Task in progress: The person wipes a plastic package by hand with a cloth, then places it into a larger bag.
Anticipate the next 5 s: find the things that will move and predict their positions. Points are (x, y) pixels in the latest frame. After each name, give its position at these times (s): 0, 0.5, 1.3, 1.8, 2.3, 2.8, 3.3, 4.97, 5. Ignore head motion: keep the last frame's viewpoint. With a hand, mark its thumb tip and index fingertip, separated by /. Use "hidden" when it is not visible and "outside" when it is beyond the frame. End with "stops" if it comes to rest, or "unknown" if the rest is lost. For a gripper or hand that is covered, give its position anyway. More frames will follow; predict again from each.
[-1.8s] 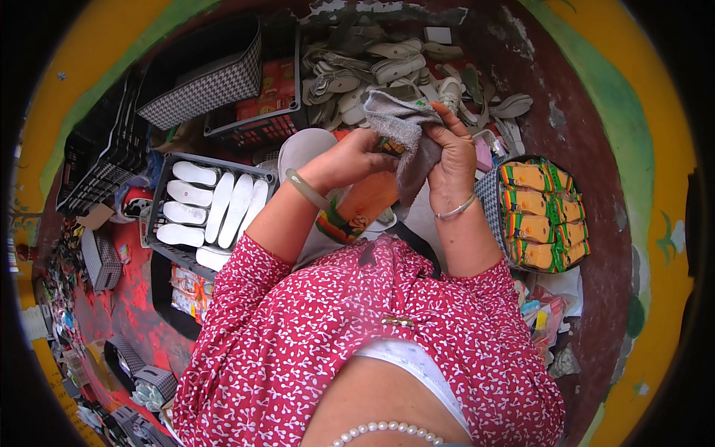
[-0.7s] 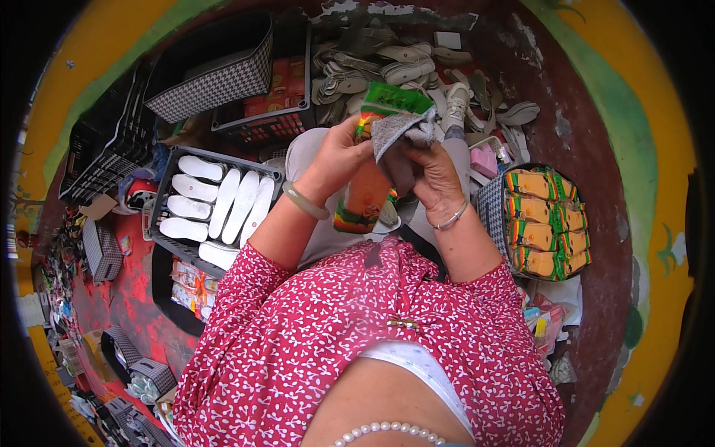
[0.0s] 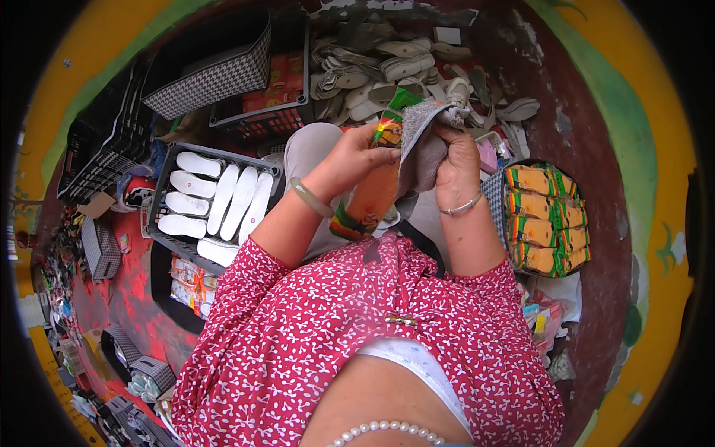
orange insoles in green-topped plastic package: (378, 174) (362, 165) (356, 160) (368, 181) (365, 188) (349, 152) (385, 142) (367, 181) (368, 182)
grey cloth: (422, 140) (430, 103) (366, 194) (363, 127) (358, 131) (413, 146) (403, 178) (373, 110) (374, 110)
left hand: (397, 155)/(401, 141) (353, 122)/(369, 128) (340, 123)/(368, 129) (337, 112)/(378, 119) (370, 169)/(386, 138) (343, 122)/(344, 98) (361, 92)/(367, 82) (384, 167)/(403, 131) (383, 169)/(403, 133)
right hand: (434, 121)/(437, 105) (441, 96)/(441, 82) (372, 236)/(351, 215) (367, 162)/(356, 126) (377, 141)/(364, 117) (417, 135)/(412, 123) (400, 147)/(390, 135) (390, 101)/(388, 105) (391, 97)/(390, 107)

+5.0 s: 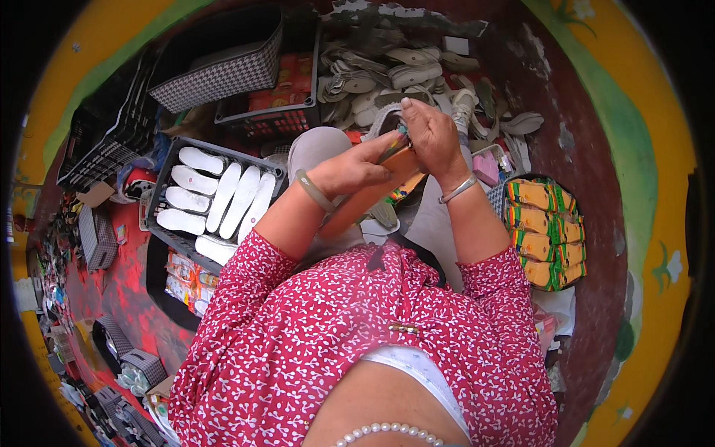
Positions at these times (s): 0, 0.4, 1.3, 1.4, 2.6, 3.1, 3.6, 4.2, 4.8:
orange insoles in green-topped plastic package: (374, 188) (361, 176) (377, 191) (378, 181) (386, 179) (389, 173) (344, 193) (360, 196) (384, 211)
grey cloth: (385, 117) (443, 126) (405, 121) (436, 131) (446, 122) (456, 127) (469, 133) (406, 185) (432, 204)
left hand: (390, 177)/(412, 141) (365, 167)/(387, 129) (387, 184)/(413, 146) (379, 179)/(402, 135) (400, 177)/(406, 149) (404, 174)/(411, 151) (349, 196)/(361, 179) (364, 198)/(373, 184) (370, 216)/(390, 196)
right hand: (404, 105)/(401, 115) (460, 103)/(438, 105) (424, 97)/(415, 115) (446, 100)/(429, 105) (440, 117)/(447, 107) (461, 113)/(465, 105) (498, 122)/(471, 115) (414, 206)/(412, 185) (446, 222)/(450, 211)

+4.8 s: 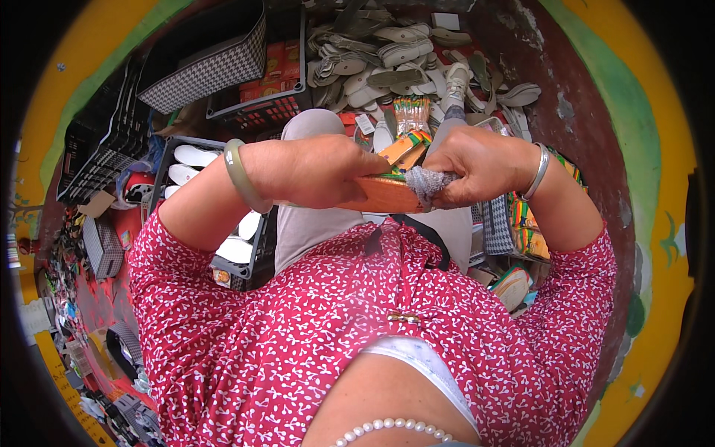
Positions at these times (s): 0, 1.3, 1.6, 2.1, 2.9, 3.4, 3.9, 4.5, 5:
orange insoles in green-topped plastic package: (374, 194) (375, 135) (360, 127) (324, 104) (328, 96) (326, 97) (330, 60) (283, 60) (323, 67)
grey cloth: (426, 183) (355, 58) (334, 117) (360, 206) (371, 170) (384, 189) (392, 167) (415, 142) (399, 167)
left hand: (360, 201)/(380, 178) (346, 81)/(382, 80) (327, 85)/(360, 81) (273, 85)/(301, 68) (326, 101)/(336, 72) (324, 93)/(333, 67) (346, 94)/(362, 85) (320, 88)/(335, 73) (357, 107)/(368, 90)
right hand: (442, 202)/(445, 189) (387, 72)/(369, 51) (366, 131)/(346, 116) (384, 203)/(367, 194) (366, 149)/(355, 113) (379, 169)/(370, 153) (386, 145)/(379, 137) (441, 120)/(412, 104) (394, 143)/(387, 130)

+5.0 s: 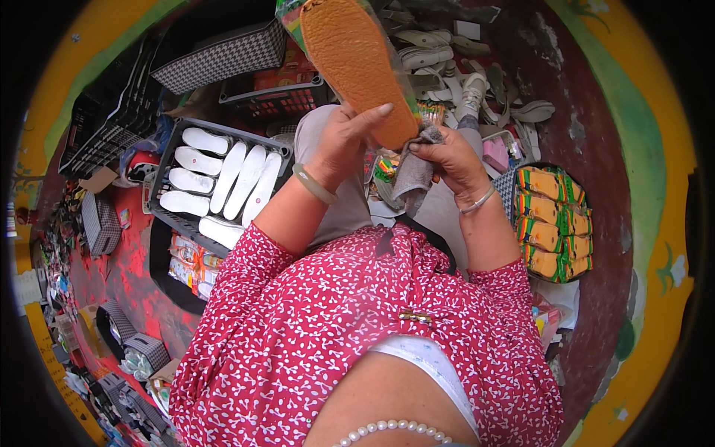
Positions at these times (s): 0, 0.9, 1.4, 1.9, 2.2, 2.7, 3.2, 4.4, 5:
orange insoles in green-topped plastic package: (351, 61) (263, 61) (300, 88) (321, 75) (294, 78) (318, 86) (326, 92) (390, 91) (417, 127)
grey cloth: (414, 170) (420, 147) (400, 124) (397, 146) (411, 155) (476, 93) (387, 111) (399, 129) (468, 107)
left hand: (382, 105)/(392, 90) (306, 69)/(300, 50) (370, 107)/(377, 87) (358, 90)/(369, 80) (315, 77)/(324, 67) (337, 88)/(350, 78) (339, 90)/(366, 82) (393, 138)/(401, 95) (395, 179)/(420, 135)
right hand: (412, 145)/(406, 132) (446, 130)/(425, 125) (423, 120)/(408, 102) (407, 137)/(402, 117) (422, 150)/(418, 136) (472, 103)/(488, 81) (394, 151)/(387, 118) (397, 159)/(395, 131) (472, 104)/(473, 89)

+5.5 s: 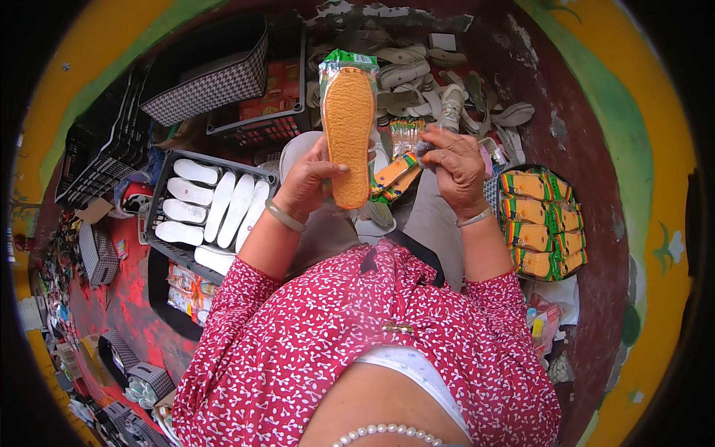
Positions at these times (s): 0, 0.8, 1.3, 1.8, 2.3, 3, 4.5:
orange insoles in green-topped plastic package: (349, 129) (424, 124) (364, 163) (321, 174) (325, 204) (330, 197) (313, 187)
grey cloth: (426, 149) (423, 188) (405, 196) (421, 166) (332, 138) (418, 126) (407, 161)
left hand: (346, 168)/(360, 129) (382, 167)/(375, 117) (375, 108)/(394, 104) (326, 125)/(341, 114) (334, 163)/(352, 142) (331, 165)/(350, 138) (309, 146)/(326, 122)
right hand: (442, 159)/(430, 155) (435, 140)/(422, 141) (399, 153)/(387, 162) (444, 135)/(426, 130) (338, 139)/(337, 120) (427, 102)/(409, 107) (431, 126)/(420, 130)

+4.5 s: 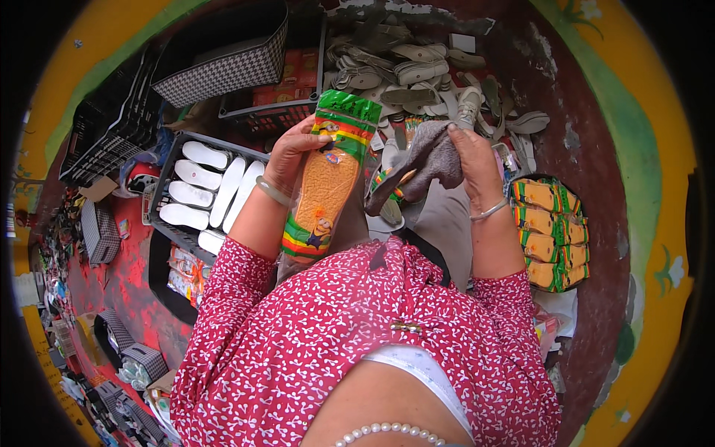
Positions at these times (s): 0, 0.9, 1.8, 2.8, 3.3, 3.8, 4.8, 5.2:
orange insoles in green-topped plastic package: (328, 179) (352, 201) (356, 182) (373, 179) (353, 163) (325, 118) (344, 115) (349, 110)
grey cloth: (425, 160) (381, 144) (421, 132) (438, 113) (444, 136) (418, 150) (394, 178) (393, 183)
left hand: (329, 137)/(347, 114) (379, 158)/(399, 141) (364, 144)/(381, 126) (389, 171)/(399, 162) (362, 141)/(372, 137) (310, 86)/(322, 81) (329, 85)/(338, 78) (358, 101)/(364, 89)
right hand: (451, 128)/(440, 131) (375, 136)/(382, 126) (453, 117)/(415, 107) (427, 102)/(420, 106) (482, 101)/(460, 101) (435, 133)/(414, 131) (387, 172)/(381, 152) (391, 166)/(387, 150)

